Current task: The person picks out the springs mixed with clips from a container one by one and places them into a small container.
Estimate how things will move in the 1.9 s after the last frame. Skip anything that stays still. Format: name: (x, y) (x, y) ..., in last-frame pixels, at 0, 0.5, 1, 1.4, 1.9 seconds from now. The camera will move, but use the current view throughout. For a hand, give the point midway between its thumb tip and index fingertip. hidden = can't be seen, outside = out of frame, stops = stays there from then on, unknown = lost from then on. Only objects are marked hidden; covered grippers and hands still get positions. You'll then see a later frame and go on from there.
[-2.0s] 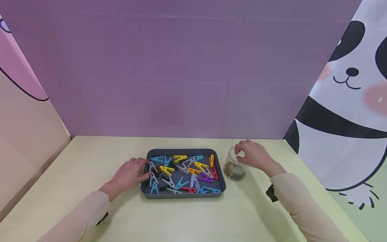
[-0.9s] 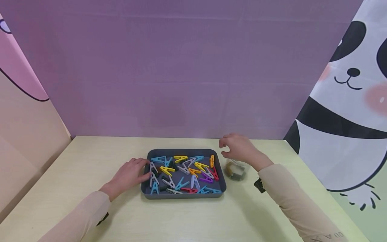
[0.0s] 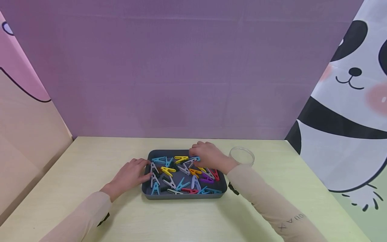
right hand: (200, 160) (190, 161) (184, 165) (184, 166) unknown

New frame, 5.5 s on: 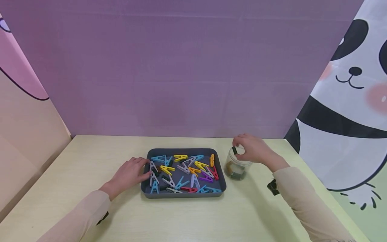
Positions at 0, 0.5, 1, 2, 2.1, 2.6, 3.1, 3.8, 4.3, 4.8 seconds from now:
right hand: (241, 150) (244, 153) (244, 155) (238, 147) (236, 146) (218, 148) (205, 155) (192, 156) (190, 160) (189, 162)

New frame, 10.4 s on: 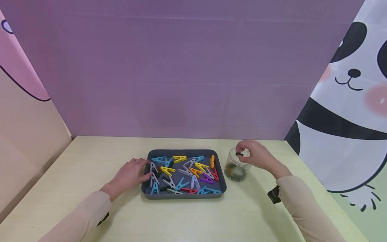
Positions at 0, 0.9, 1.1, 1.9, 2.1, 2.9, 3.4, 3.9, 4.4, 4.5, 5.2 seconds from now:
right hand: (243, 154) (242, 155) (242, 154) (230, 151) (224, 152) (201, 160) (191, 161) (184, 161) (180, 162) stops

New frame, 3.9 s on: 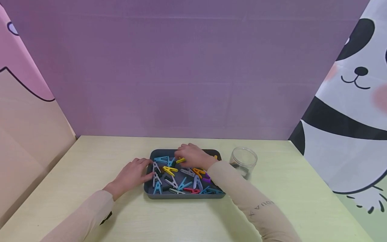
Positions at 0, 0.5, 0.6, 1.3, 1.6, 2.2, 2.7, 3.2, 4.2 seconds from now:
small black spring: (174, 164) (174, 164) (174, 164) (174, 165) (174, 164) (176, 162) (186, 163) (207, 157) (243, 156)
right hand: (186, 161) (182, 162) (182, 163) (182, 164) (183, 164) (185, 161) (194, 163) (214, 158) (251, 155)

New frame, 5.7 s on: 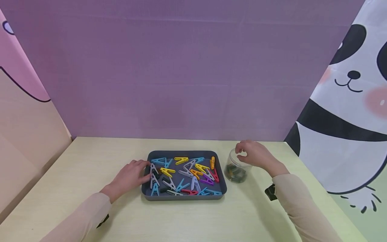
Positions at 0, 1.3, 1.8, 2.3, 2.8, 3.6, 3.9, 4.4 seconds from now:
right hand: (243, 155) (193, 167) (180, 175) (174, 177) (174, 178) (174, 180) (173, 179) (174, 176)

